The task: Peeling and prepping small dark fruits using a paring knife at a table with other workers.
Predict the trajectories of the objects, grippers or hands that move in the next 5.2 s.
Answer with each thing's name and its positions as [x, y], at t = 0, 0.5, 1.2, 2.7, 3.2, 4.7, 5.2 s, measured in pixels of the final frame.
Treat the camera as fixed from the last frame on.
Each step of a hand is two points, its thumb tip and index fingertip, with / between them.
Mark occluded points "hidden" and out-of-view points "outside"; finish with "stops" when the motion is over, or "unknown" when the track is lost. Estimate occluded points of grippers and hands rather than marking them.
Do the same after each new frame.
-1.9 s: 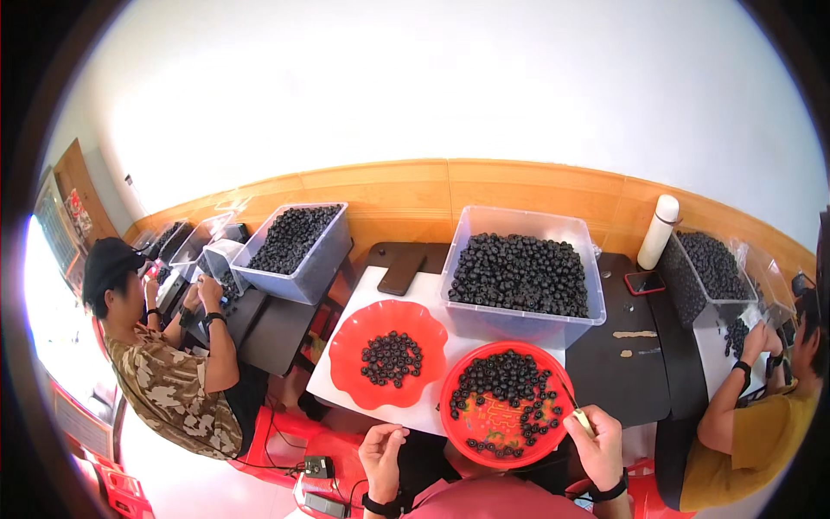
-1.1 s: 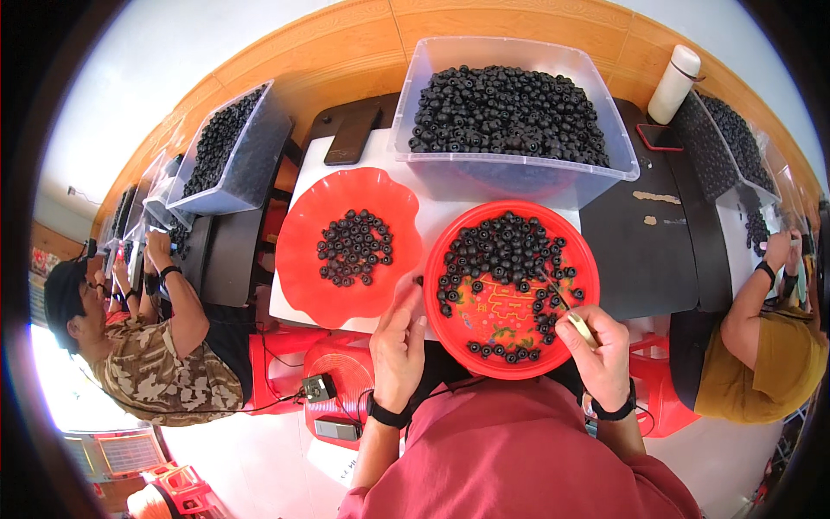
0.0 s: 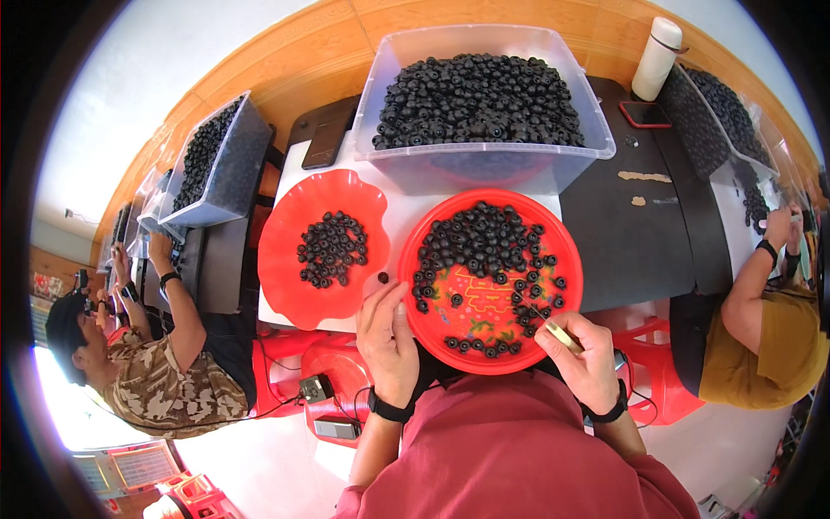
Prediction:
paring knife with pale yellow handle: [549, 324] [539, 330] [483, 341] [529, 325] [536, 332] [497, 349] [497, 344]
small dark fruit: [383, 276] [415, 302] [475, 347] hidden hidden hidden hidden
left hand: [404, 306]/[409, 286] [390, 305]/[390, 286] [460, 341]/[474, 319] [335, 299]/[318, 269] [461, 321]/[459, 300] [443, 334]/[444, 320] [447, 337]/[442, 310]
right hand: [539, 337]/[547, 330] [531, 342]/[539, 337] [473, 364]/[473, 328] [520, 342]/[522, 337] [525, 344]/[527, 335] [490, 366]/[509, 346] [491, 363]/[506, 344]

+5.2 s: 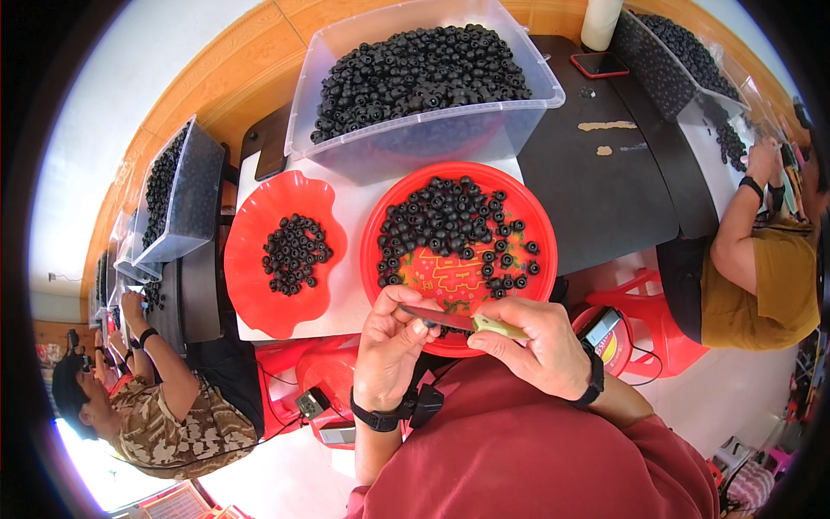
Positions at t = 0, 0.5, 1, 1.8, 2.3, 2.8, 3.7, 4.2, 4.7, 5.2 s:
paring knife with pale yellow handle: [473, 323] [468, 331] [472, 331] [504, 276] [468, 322] [482, 305] [480, 338] [501, 306] [484, 340] [487, 324]
small dark fruit: [431, 322] [429, 317] [433, 316] [426, 324] [445, 327] [466, 331] [445, 323] [442, 338] [439, 325] [453, 333]
left hand: [421, 324]/[412, 297] [423, 328]/[411, 301] [426, 324]/[414, 296] [424, 325]/[403, 289] [461, 347]/[450, 302] [455, 330]/[455, 299] [427, 333]/[427, 320] [430, 334]/[425, 324] [424, 333]/[423, 319] [443, 331]/[438, 312]
right hand: [470, 344]/[483, 321] [463, 351]/[484, 327] [470, 351]/[486, 327] [494, 295]/[514, 294] [466, 341]/[454, 339] [473, 325]/[473, 312] [476, 357]/[491, 328] [494, 324]/[511, 300] [478, 362]/[493, 332] [475, 352]/[485, 320]

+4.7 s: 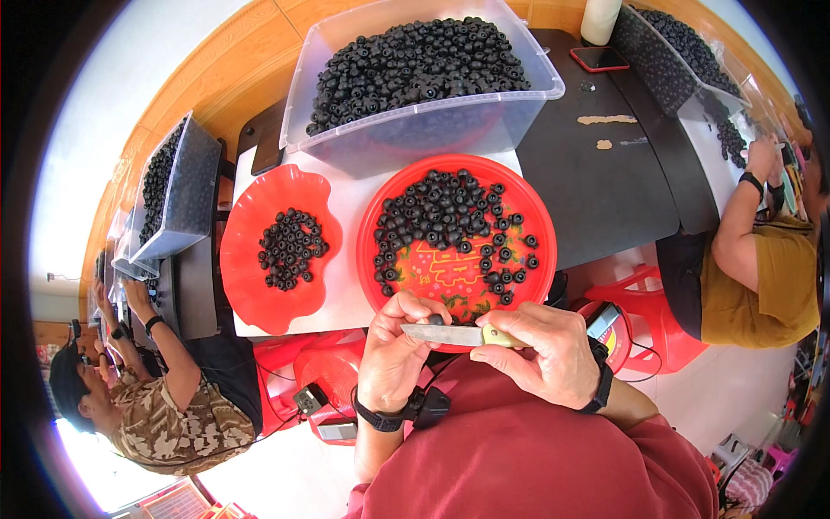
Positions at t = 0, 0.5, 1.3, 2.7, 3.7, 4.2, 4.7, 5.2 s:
paring knife with pale yellow handle: [482, 336] [485, 319] [480, 330] [478, 330] [485, 307] [515, 280] [516, 287] [525, 307]
small dark fruit: [436, 320] [451, 328] [439, 314] [436, 312] [479, 333] hidden hidden hidden
left hand: [420, 328]/[420, 314] [440, 327]/[436, 307] [425, 323]/[425, 307] [424, 320]/[419, 306] [467, 335]/[454, 317] [312, 289]/[291, 279] [455, 320]/[454, 306] [497, 320]/[493, 300]
right hand: [475, 358]/[491, 327] [473, 348]/[483, 315] [477, 352]/[484, 312] [475, 353]/[485, 313] [475, 344]/[486, 320] [506, 301]/[512, 294] [510, 304]/[514, 295] [511, 323]/[514, 309]

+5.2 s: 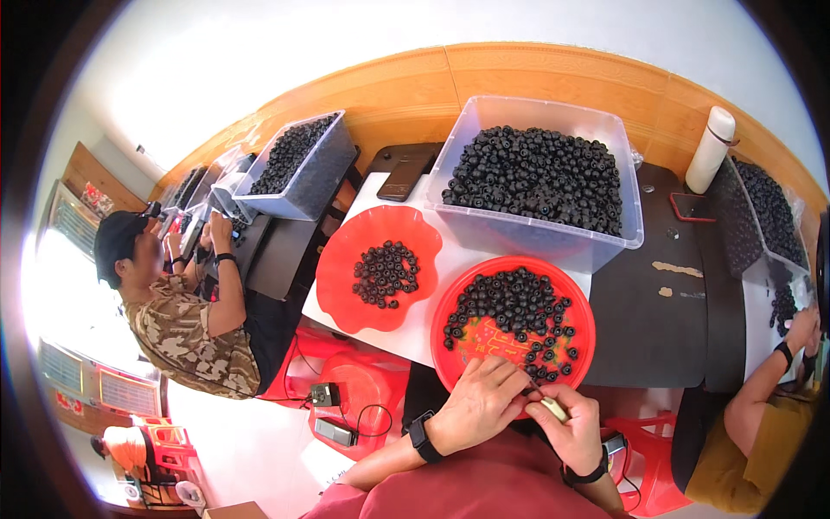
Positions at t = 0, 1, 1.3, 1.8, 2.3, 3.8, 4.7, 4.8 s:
paring knife with pale yellow handle: [545, 398] [540, 360] [513, 371] [506, 392] [511, 394] [513, 400] [514, 397] [509, 401]
left hand: [519, 400]/[523, 383] [518, 398]/[522, 377] [494, 399]/[495, 382] [464, 374]/[470, 361] stops
right hand: [528, 406]/[535, 397] [519, 385]/[512, 395] [504, 386]/[484, 395] [501, 406]/[513, 380] [502, 409]/[519, 384] [506, 414]/[523, 391] stops

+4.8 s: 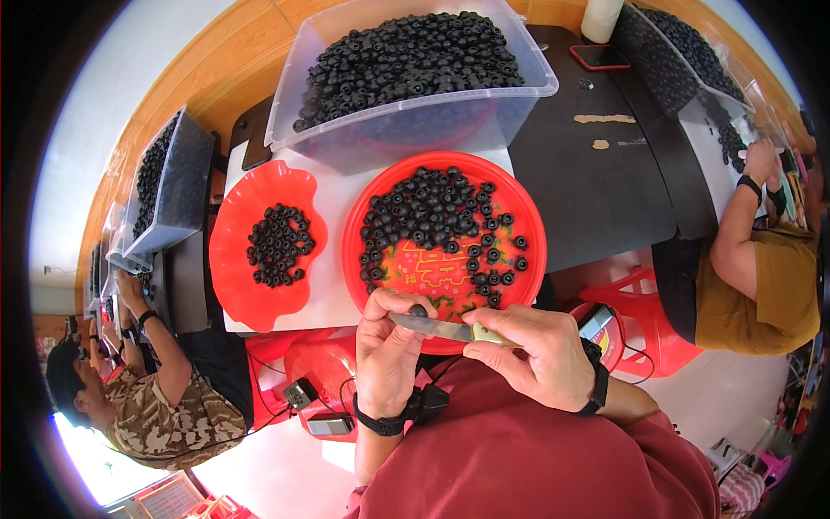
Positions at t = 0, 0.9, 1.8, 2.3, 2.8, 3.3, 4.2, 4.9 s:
paring knife with pale yellow handle: [472, 333] [473, 333] [474, 324] [489, 295] [491, 303] [307, 297] [328, 301] [327, 303]
red scalloped bowl of dark fruits: [268, 245] [268, 245] [268, 245] [268, 245] [268, 245] [267, 247] [285, 253] [283, 246]
dark brown smartphone: [258, 144] [258, 144] [258, 144] [258, 144] [258, 144] [258, 144] [258, 144] [266, 125]
small dark fruit: [418, 311] [417, 313] [423, 319] [425, 326] hidden hidden hidden hidden
left hand: [412, 321]/[404, 307] [410, 322]/[404, 309] [412, 320]/[409, 312] [407, 329]/[406, 323] [230, 314]/[210, 297] [191, 297]/[200, 281] [240, 176]/[246, 168] [268, 152]/[266, 140]
right hand: [470, 355]/[479, 317] [470, 355]/[478, 320] [470, 345]/[480, 312] [485, 313]/[490, 289] [479, 323]/[485, 304] [339, 280]/[320, 267] [349, 287]/[357, 285] [352, 291]/[357, 285]

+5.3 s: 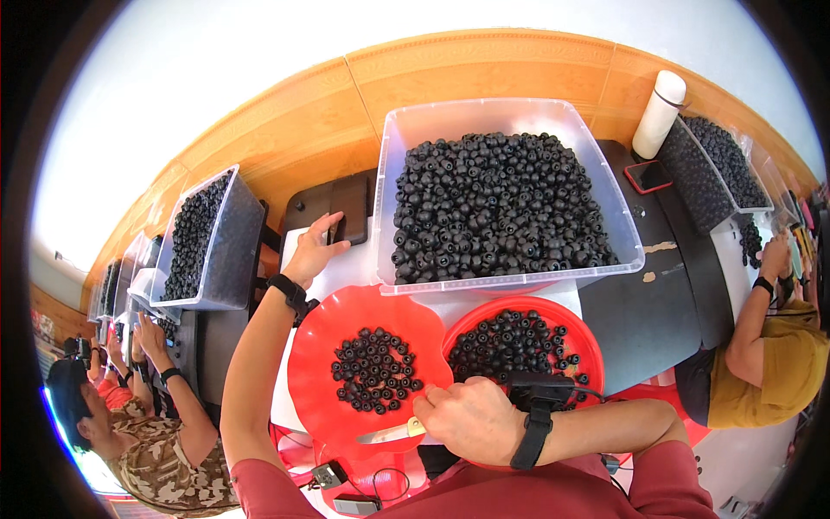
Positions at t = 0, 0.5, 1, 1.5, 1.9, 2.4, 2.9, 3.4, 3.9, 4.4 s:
paring knife with pale yellow handle: [409, 429] [405, 414] [391, 399] [608, 387] [613, 400] [597, 408] [543, 445] [540, 456] [550, 448] [538, 454]
red scalloped bowl of dark fruits: [368, 370] [362, 369] [352, 361] [359, 367] stops
small dark fruit: hidden hidden hidden hidden hidden [521, 408] [509, 443] [507, 449] [505, 445] [503, 440]
left hand: [346, 245]/[339, 215] [300, 245]/[300, 233] [275, 394]/[265, 374] [508, 450]/[506, 426] [523, 412]/[537, 391] [513, 415]/[518, 403] [515, 451]/[505, 440] [507, 454]/[514, 434] [488, 447]/[489, 425] [493, 450]/[491, 433]
right hand: [438, 419]/[437, 411] [426, 405]/[433, 401] [404, 393]/[408, 382] [598, 400]/[596, 393] [605, 410]/[601, 407] [591, 420]/[587, 415] [538, 459]/[532, 435] [536, 455]/[522, 440] [542, 462]/[548, 427] [536, 468]/[541, 436]

